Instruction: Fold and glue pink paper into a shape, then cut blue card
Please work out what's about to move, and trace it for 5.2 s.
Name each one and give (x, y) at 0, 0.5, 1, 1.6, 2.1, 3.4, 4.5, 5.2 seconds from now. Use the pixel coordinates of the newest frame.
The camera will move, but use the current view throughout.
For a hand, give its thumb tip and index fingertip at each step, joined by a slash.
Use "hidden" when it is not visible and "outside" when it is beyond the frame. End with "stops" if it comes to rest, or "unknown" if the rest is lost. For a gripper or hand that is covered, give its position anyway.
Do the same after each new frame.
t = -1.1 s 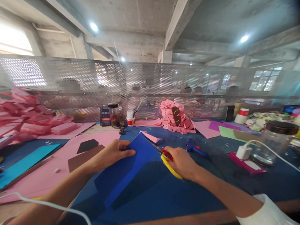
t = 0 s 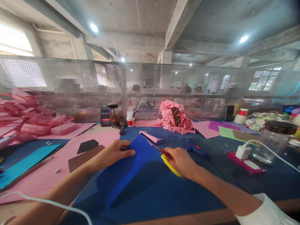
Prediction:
blue card sheet: (125, 168) (125, 168) (125, 170) (124, 168) (124, 169) (124, 170) (124, 168) (122, 156)
left hand: (136, 152)/(130, 156) (137, 153)/(133, 156) (137, 157)/(130, 158) (137, 152)/(135, 155) (138, 153)/(135, 156) (138, 153)/(135, 156) (137, 152)/(135, 153) (134, 142)/(132, 143)

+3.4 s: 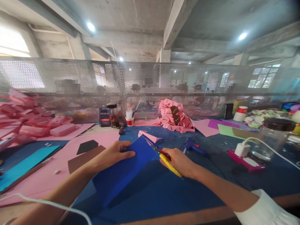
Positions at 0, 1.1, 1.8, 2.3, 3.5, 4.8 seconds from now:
blue card sheet: (124, 169) (123, 168) (121, 156) stops
left hand: (137, 153)/(135, 156) (136, 151)/(135, 153) (133, 142)/(131, 142) stops
right hand: (161, 160)/(165, 162) (161, 157)/(164, 161) (163, 155)/(166, 154) (163, 152)/(166, 153) (162, 155)/(165, 155) (163, 157)/(166, 158)

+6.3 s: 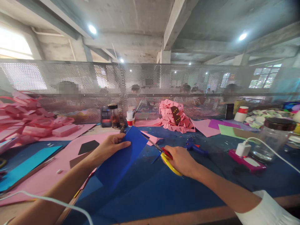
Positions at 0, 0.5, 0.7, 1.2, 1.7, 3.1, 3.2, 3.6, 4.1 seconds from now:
blue card sheet: (121, 158) (122, 160) (123, 161) (124, 165) (124, 165) (124, 166) (124, 167) (126, 170) (126, 171)
left hand: (133, 143)/(131, 144) (134, 144)/(134, 145) (135, 147)/(136, 147) (137, 150)/(137, 149) (138, 150)/(138, 150) (137, 152)/(137, 151) (137, 152)/(137, 152) (138, 154)/(134, 157) (138, 156)/(135, 157)

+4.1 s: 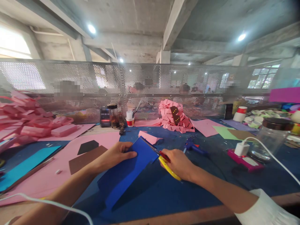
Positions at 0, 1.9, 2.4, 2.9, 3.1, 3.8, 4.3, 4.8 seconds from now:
blue card sheet: (126, 171) (94, 141) (99, 143) stops
yellow and red scissors: (159, 155) (164, 157) (168, 151) (167, 150) (166, 147) (165, 146) (170, 139) (170, 139)
thin blue card strip: (155, 160) (155, 160) (155, 160) (155, 160) (155, 160) (157, 155) (153, 146) (158, 154)
left hand: (138, 156)/(135, 157) (92, 133)/(89, 133) unknown
right hand: (161, 159)/(164, 161) (162, 159)/(168, 164) (164, 155)/(171, 158) (165, 154)/(170, 157) (166, 153)/(171, 155) (165, 150)/(169, 153) (164, 144)/(167, 147) (162, 144)/(165, 146)

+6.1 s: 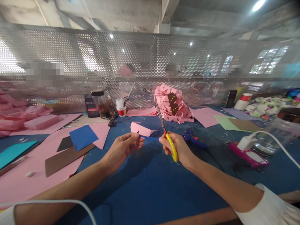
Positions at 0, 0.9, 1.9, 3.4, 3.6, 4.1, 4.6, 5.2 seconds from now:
yellow and red scissors: (166, 133) (160, 142) (158, 147) stops
thin blue card strip: (149, 138) (139, 148) (133, 145) stops
right hand: (158, 138)/(162, 141) (154, 149)/(158, 149) (158, 150)/(162, 150) (158, 150)/(162, 147) (158, 151)/(162, 148) (157, 151)/(162, 150) stops

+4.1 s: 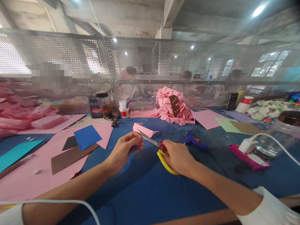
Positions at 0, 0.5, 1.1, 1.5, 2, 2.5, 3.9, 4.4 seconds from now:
yellow and red scissors: (160, 149) (160, 149) (160, 149) (162, 141) (162, 144) (163, 142) (158, 152) (159, 152)
thin blue card strip: (135, 146) (136, 146) (136, 146) (148, 142) (154, 153) (155, 152) (131, 147) (131, 147)
left hand: (143, 137)/(141, 141) (144, 137)/(141, 141) (144, 137)/(142, 140) (149, 143)/(149, 144) (156, 151)/(154, 152) (156, 153)/(155, 152) (138, 143)/(138, 143) (138, 144)/(138, 144)

